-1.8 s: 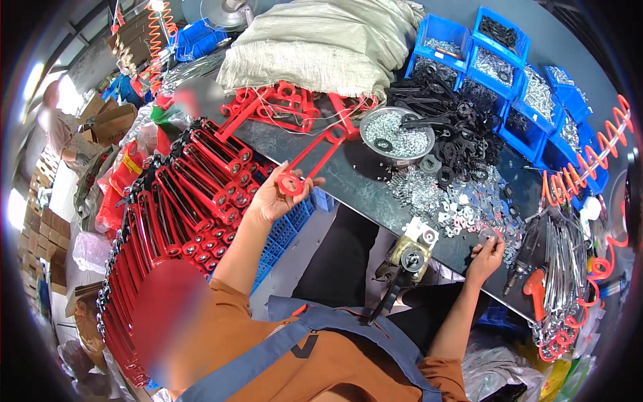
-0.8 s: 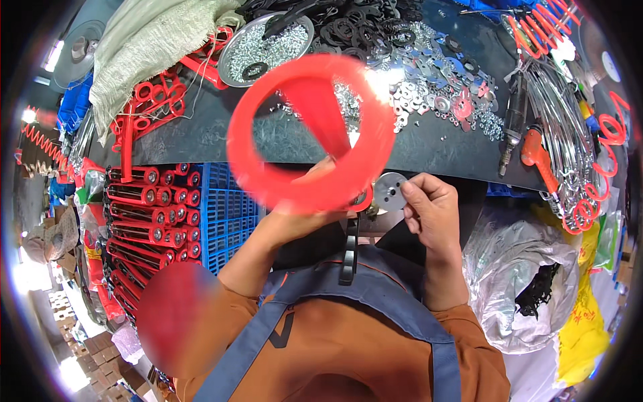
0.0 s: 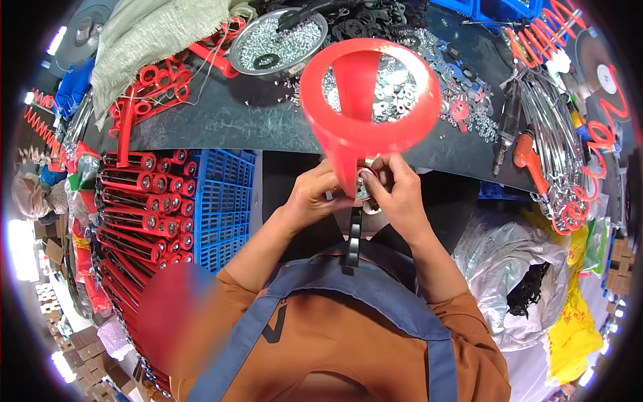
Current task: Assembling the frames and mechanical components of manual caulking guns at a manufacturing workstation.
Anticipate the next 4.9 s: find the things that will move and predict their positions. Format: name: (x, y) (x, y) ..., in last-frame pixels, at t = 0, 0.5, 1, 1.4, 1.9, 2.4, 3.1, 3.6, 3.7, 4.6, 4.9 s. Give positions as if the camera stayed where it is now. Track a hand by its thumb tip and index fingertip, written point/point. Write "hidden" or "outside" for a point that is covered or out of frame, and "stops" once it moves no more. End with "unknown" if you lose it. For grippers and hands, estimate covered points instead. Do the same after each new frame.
red caulking gun frame: (359, 123) (318, 113) (318, 113) (318, 113) (318, 113) (318, 113) (318, 113) (375, 126) (381, 124) (368, 135) (368, 135)
orange pneumatic screwdriver: (528, 158) (529, 159) (550, 164) (522, 236) (442, 263) (443, 263) (461, 206) (393, 149) (393, 142) (456, 271) (456, 269)
left hand: (354, 208)/(350, 185) (277, 65)/(273, 51) (298, 29)/(295, 33) (256, 21)/(255, 21) (311, 217)/(318, 222) (325, 223)/(330, 221) (362, 205)/(364, 193) (354, 211)/(367, 196) (353, 210)/(365, 196) (308, 214)/(320, 208) (319, 224)/(325, 231)
right hand: (365, 175)/(378, 170) (535, 178)/(537, 164) (543, 180)/(548, 163) (504, 269)/(493, 222) (417, 299)/(407, 255) (420, 287)/(409, 259) (440, 241)/(435, 202) (422, 188)/(411, 184) (425, 191)/(433, 193) (434, 296)/(428, 267) (426, 300)/(420, 278)

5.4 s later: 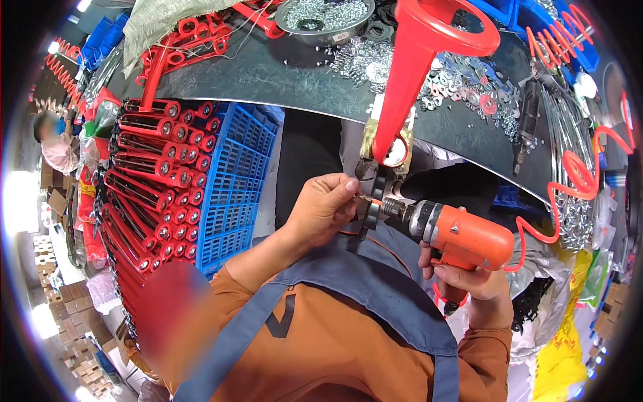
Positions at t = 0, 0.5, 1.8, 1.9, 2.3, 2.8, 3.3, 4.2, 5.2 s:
red caulking gun frame: (410, 82) (410, 82) (410, 82) (410, 82) (294, 61) (184, 107) (406, 88) (386, 69) (387, 77)
black handle assembly with rod: (374, 201) (374, 201) (374, 201) (374, 201) (333, 190) (321, 219) (367, 178) (372, 181) (366, 181)
orange pneumatic screwdriver: (467, 239) (475, 237) (553, 160) (551, 161) (559, 174) stops
round metal plate with holes: (395, 153) (395, 153) (395, 153) (395, 153) (371, 162) (322, 180) (358, 163) (395, 147) (392, 145)
left hand: (352, 176)/(357, 195) (344, 164)/(366, 182) outside (321, 12)/outside (242, 111)/(364, 86) (148, 135)/(260, 86) (390, 118)/(410, 109) (385, 114)/(403, 91) (381, 115)/(403, 103)
right hand: (436, 266)/(432, 243) (451, 268)/(452, 229) (553, 175)/(555, 166) (552, 174)/(554, 163) (401, 193)/(403, 181) (393, 185)/(374, 191) (413, 108)/(421, 96) (419, 88)/(420, 52) (518, 75)/(532, 60)

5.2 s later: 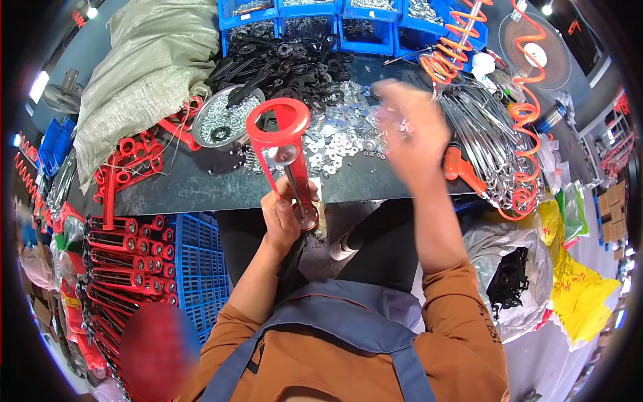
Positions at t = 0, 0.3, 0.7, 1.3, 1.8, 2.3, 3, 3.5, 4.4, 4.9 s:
red caulking gun frame: (286, 164) (289, 165) (270, 173) (283, 156) (311, 155) (317, 156) (198, 187) (180, 220) (98, 371) hidden
black handle assembly with rod: (293, 253) (296, 251) (294, 255) (295, 247) (296, 253) (294, 254) (266, 276) (263, 286) hidden hidden
black pneumatic driver: (436, 130) (437, 128) (478, 124) (467, 129) (438, 24) (263, 25) (429, 133) (444, 168) stops
round metal plate with holes: (307, 217) (307, 217) (306, 217) hidden hidden hidden (274, 239) (261, 247) hidden hidden
left hand: (282, 202)/(305, 181) (307, 186)/(311, 183) (298, 190)/(301, 180) (301, 181)/(305, 178) (321, 187)/(318, 181) (316, 182)/(318, 178) (218, 201)/(244, 185) (192, 224)/(207, 199) (110, 353)/(107, 371) (121, 358)/(112, 354)
right hand: (384, 116)/(392, 96) (428, 143)/(436, 140) (460, 119)/(470, 119) (446, 129)/(455, 127) outside (237, 56)/(240, 33) (421, 144)/(433, 133) (283, 260)/(279, 238) (277, 276)/(252, 248) (297, 249)/(289, 237)

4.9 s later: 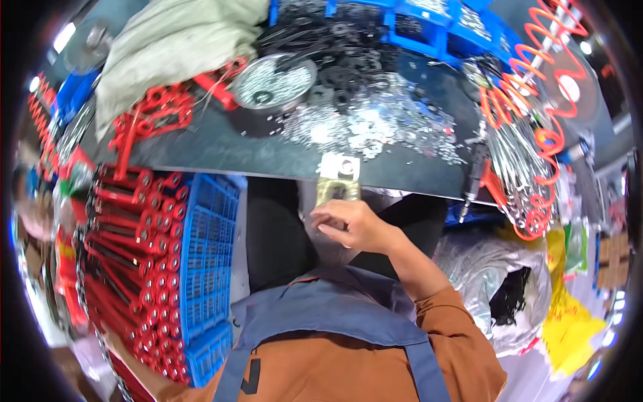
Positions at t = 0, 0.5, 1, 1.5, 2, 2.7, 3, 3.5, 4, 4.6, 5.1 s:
black handle assembly with rod: (475, 64) (475, 64) (471, 63) (473, 23) (436, 79) (280, 251) (322, 255) (320, 255) (308, 256) (331, 251) (329, 241)
left hand: (104, 320)/(95, 314) (211, 210)/(212, 193) (311, 178)/(315, 172) (317, 171)/(320, 163) (393, 45)/(354, 11) (252, 164)/(298, 208) (335, 189)/(345, 195) (340, 182)/(348, 189) (352, 186)/(356, 190) (361, 198)/(362, 189) (351, 224)/(345, 183)
right hand: (326, 227)/(320, 214) (431, 71)/(429, 72) (440, 62)/(443, 66) (426, 52)/(424, 53) (397, 160)/(400, 141) (353, 245)/(357, 273) (366, 230)/(368, 222) (385, 185)/(383, 181) (376, 155)/(373, 150) (378, 129)/(375, 126) (358, 103)/(359, 95)

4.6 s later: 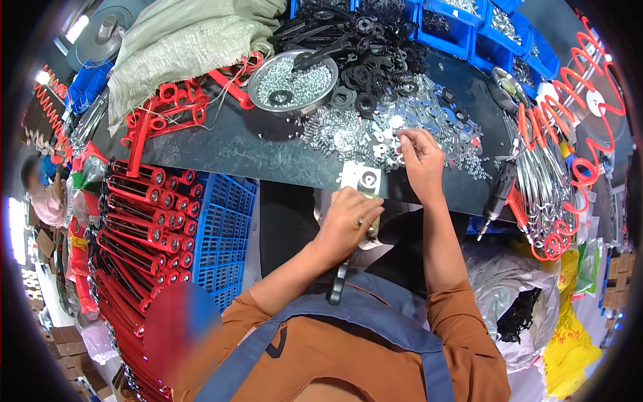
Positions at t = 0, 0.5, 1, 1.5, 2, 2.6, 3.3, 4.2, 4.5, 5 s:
red caulking gun frame: (231, 87) (231, 87) (231, 87) (231, 87) (231, 87) (226, 87) (244, 222) (371, 147) (343, 151) (356, 158)
black handle assembly with rod: (342, 271) (342, 257) (348, 266) (349, 258) (362, 246) (353, 255) stops
round metal plate with holes: hidden hidden hidden hidden hidden hidden hidden hidden (447, 155) (442, 178)
dark ring washer: hidden (386, 104) (357, 218) (358, 218) (361, 206) (362, 209) (362, 209) (362, 209) hidden hidden
left hand: (379, 215)/(381, 204) (368, 238)/(364, 197) (357, 236)/(351, 201) (346, 234)/(349, 227) (355, 224)/(355, 218) (247, 93)/(244, 100) (263, 288)/(277, 222) (361, 220)/(362, 184) (351, 225)/(354, 184) (349, 227)/(356, 189)
right hand: (402, 139)/(399, 135) (382, 109)/(384, 101) (376, 236)/(376, 230) (376, 243)/(371, 230) (374, 221)/(374, 215) (398, 230)/(395, 217) (429, 179)/(428, 168) (438, 148)/(446, 138) (439, 151)/(446, 145) (453, 171)/(446, 171)

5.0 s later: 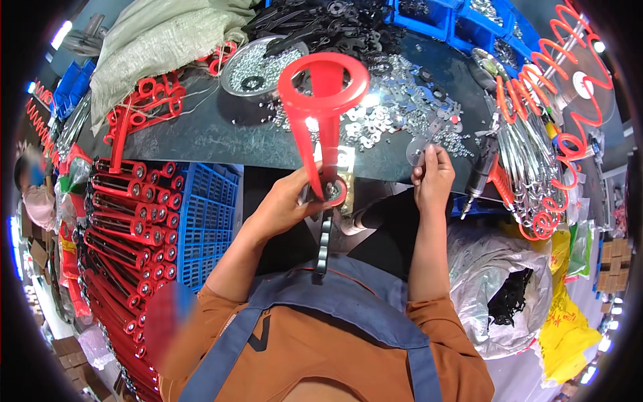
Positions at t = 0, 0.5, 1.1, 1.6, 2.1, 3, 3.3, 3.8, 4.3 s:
red caulking gun frame: (321, 131) (325, 129) (330, 127) (300, 127) (300, 127) (300, 127) (300, 127) (300, 127) (314, 124)
orange pneumatic screwdriver: (501, 181) (501, 181) (501, 181) (501, 181) (488, 167) (420, 247) (407, 255) (440, 243) (406, 176)
round metal plate with holes: (418, 152) (334, 187) (333, 189) stops
left hand: (325, 206)/(330, 167) (331, 208)/(319, 170) (332, 211)/(329, 189) (285, 70)/(285, 66) (257, 53)/(261, 52) (280, 210)/(290, 226) (287, 219)/(301, 231) (311, 225)/(313, 215) (333, 219)/(337, 206)
right hand: (432, 146)/(424, 147) (341, 185)/(344, 177) (342, 189)/(346, 180) (470, 192)/(475, 182) (492, 182)/(496, 162) (402, 285)/(393, 245) (383, 286)/(374, 253) (414, 272)/(410, 238) (399, 216)/(388, 185)

